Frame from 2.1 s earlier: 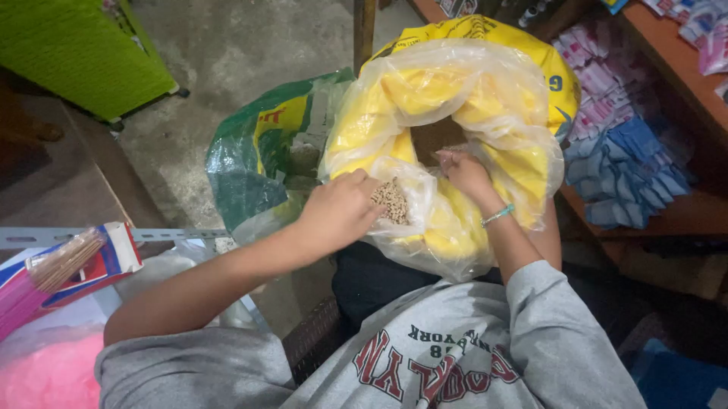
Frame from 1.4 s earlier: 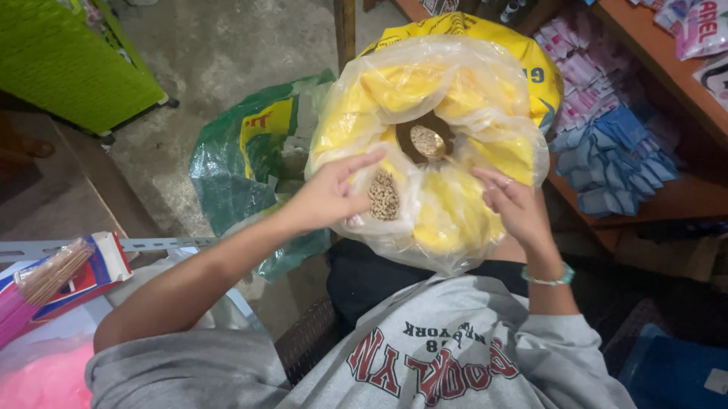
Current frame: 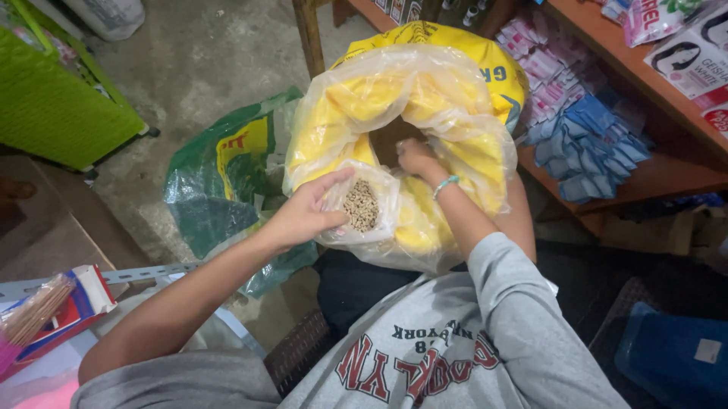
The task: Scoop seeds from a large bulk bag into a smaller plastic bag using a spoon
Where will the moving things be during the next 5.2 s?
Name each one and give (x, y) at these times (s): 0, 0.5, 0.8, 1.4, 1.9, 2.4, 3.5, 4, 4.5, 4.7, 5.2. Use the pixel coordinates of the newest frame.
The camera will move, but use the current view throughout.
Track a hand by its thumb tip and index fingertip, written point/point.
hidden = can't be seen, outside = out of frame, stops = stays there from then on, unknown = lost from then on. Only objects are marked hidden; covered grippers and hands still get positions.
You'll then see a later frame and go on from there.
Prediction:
long gold metal spoon: (423, 155) (410, 156) (429, 163) (431, 167) (413, 177) hidden (428, 162) (413, 171) (410, 161) (409, 157) (408, 151)
left hand: (345, 220)/(352, 170) (348, 226)/(354, 170) (330, 205)/(351, 172) (336, 211)/(339, 168) (329, 222)/(344, 170) (330, 226)/(352, 184) (339, 212)/(343, 163) (338, 211)/(338, 162) (340, 221)/(351, 170) (337, 227)/(348, 176) (338, 221)/(342, 167)
right hand: (399, 156)/(397, 159) (442, 174)/(433, 165) (459, 181)/(452, 197) (486, 199)/(467, 182) (480, 219)/(451, 198) (404, 173)/(404, 172) (477, 187)/(461, 171) (471, 205)/(447, 180) (405, 161)/(400, 150) (391, 161)/(391, 174) (439, 171)/(427, 160)

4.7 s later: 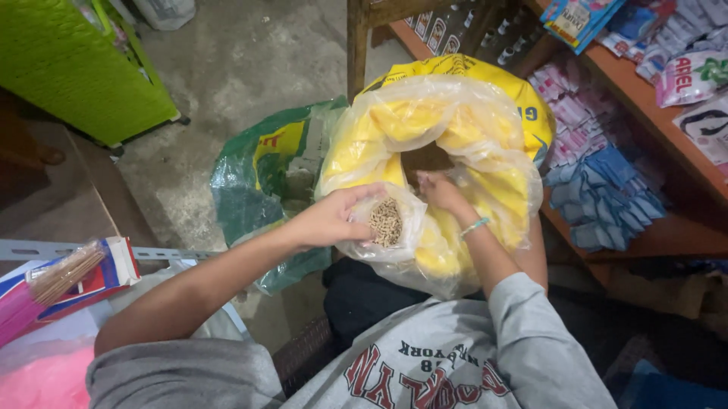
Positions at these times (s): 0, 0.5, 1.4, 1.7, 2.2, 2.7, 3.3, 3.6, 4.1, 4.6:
long gold metal spoon: (442, 178) (438, 172) (453, 194) (451, 172) (445, 172) (439, 172) (463, 195) (449, 192) hidden hidden
left hand: (368, 235)/(384, 188) (370, 229)/(380, 178) (373, 219)/(376, 168) (374, 229)/(381, 169) (367, 218)/(380, 164) (376, 223)/(383, 173) (376, 222)/(383, 164) (367, 223)/(379, 167) (370, 226)/(383, 170) (371, 227)/(385, 171)
right hand: (419, 180)/(417, 192) (467, 196)/(455, 183) (513, 238)/(488, 213) (486, 200)/(473, 184) (440, 188)/(432, 196) (471, 192)/(456, 187) (520, 227)/(500, 209) (502, 225)/(480, 200) (451, 193)/(451, 194) (447, 188)/(437, 192)

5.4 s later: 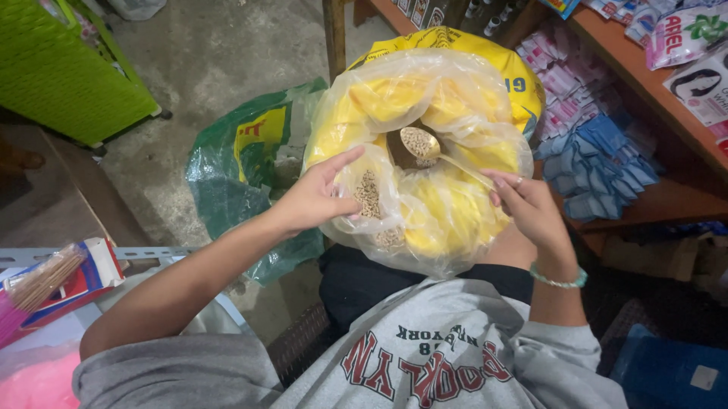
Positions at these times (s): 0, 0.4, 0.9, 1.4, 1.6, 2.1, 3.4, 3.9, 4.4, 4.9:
long gold metal spoon: (448, 160) (432, 170) (425, 158) (420, 149) (419, 146) (450, 163) hidden (429, 153) (432, 176) (403, 207)
small clear plastic bag of seeds: (370, 203) (368, 201) (365, 201) (364, 199) (364, 199) (369, 202) (363, 203) (366, 203) (368, 204) (376, 222)
left hand: (355, 207)/(360, 143) (352, 206)/(354, 143) (346, 208)/(352, 149) (347, 207)/(351, 147) (343, 207)/(348, 143) (351, 207)/(351, 143) (353, 215)/(356, 152) (349, 207)/(350, 148) (353, 205)/(347, 146) (381, 205)/(390, 203)
right hand: (499, 180)/(483, 169) (479, 190)/(463, 186) (418, 140)/(418, 140) (400, 148)/(397, 137) (436, 160)/(419, 144) (489, 194)/(470, 175) (394, 149)/(382, 139) (460, 174)/(446, 166) (489, 207)/(468, 185) (428, 217)/(417, 210)

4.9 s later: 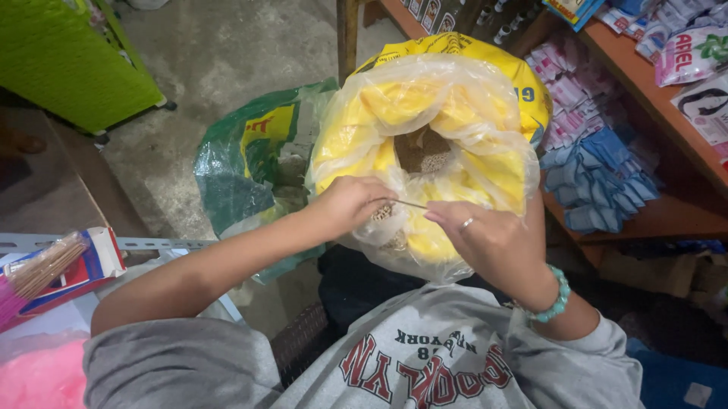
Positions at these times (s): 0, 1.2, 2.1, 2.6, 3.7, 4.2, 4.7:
long gold metal spoon: (409, 204) (396, 174) (394, 179) (393, 173) (393, 169) (393, 166) (399, 169)
left hand: (387, 202)/(396, 200) (383, 189)/(392, 186) (388, 190)/(395, 184) (384, 191)/(390, 185) (382, 190)/(389, 180) (382, 187)/(391, 179) (389, 191)/(398, 180)
right hand: (435, 216)/(425, 209) (531, 162)/(531, 166) (532, 158)/(534, 168) (540, 167)/(541, 173) (537, 167)/(540, 174) (527, 175)/(536, 181) (608, 132)/(599, 120)

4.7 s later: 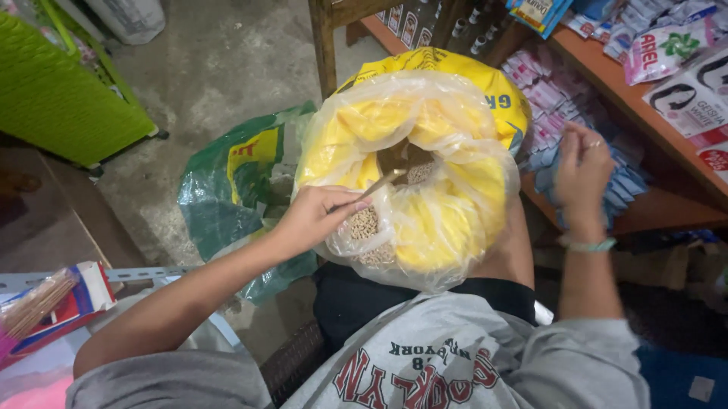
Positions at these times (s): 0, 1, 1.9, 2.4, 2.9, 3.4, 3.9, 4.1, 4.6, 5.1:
long gold metal spoon: (373, 187) hidden hidden hidden hidden hidden hidden hidden (415, 170) (448, 185)
small clear plastic bag of seeds: (364, 228) (356, 224) (359, 219) (356, 214) (348, 218) (354, 219) stops
left hand: (364, 209)/(373, 197) (328, 225)/(349, 208) (332, 233)/(348, 183) (327, 234)/(351, 184) (326, 228)/(350, 179) (329, 232)/(351, 183) (330, 233)/(351, 184) (330, 232)/(349, 182) (331, 227)/(342, 178) (334, 225)/(342, 169)
right hand: (576, 136)/(566, 126) (426, 163)/(422, 166) (414, 145)/(428, 150) (424, 136)/(425, 135) (428, 172)/(430, 166) (418, 143)/(423, 135) (431, 155)/(419, 161) (439, 158)/(446, 152) (445, 160)/(426, 156) (487, 182)/(469, 191)

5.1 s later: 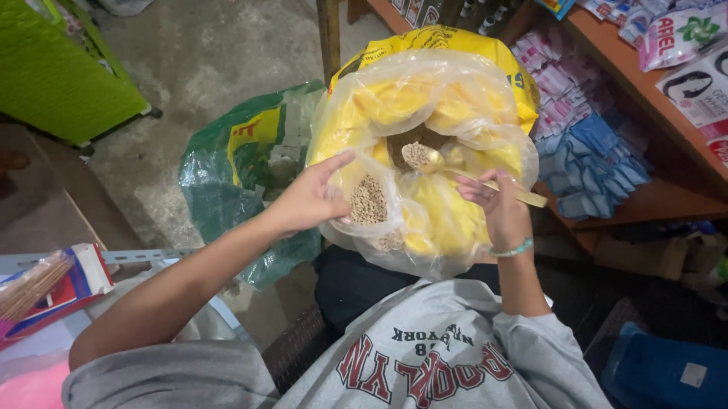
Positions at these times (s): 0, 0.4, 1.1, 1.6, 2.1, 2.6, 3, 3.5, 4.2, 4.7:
long gold metal spoon: (461, 173) (448, 174) (429, 155) (459, 172) (448, 169) (450, 162) (435, 153) (465, 164) (474, 169) (426, 160)
small clear plastic bag of seeds: (369, 204) (369, 202) (368, 207) (369, 206) (366, 207) (365, 206) (364, 208) (364, 210) (362, 222) (361, 219)
right hand: (502, 170)/(483, 179) (477, 173)/(453, 183) (457, 157)/(439, 153) (500, 170)/(469, 172) (478, 167)/(471, 174) (464, 161)/(454, 160) (474, 162)/(458, 156) (530, 174)/(515, 173) (550, 179)/(531, 178) (453, 157)/(438, 155)

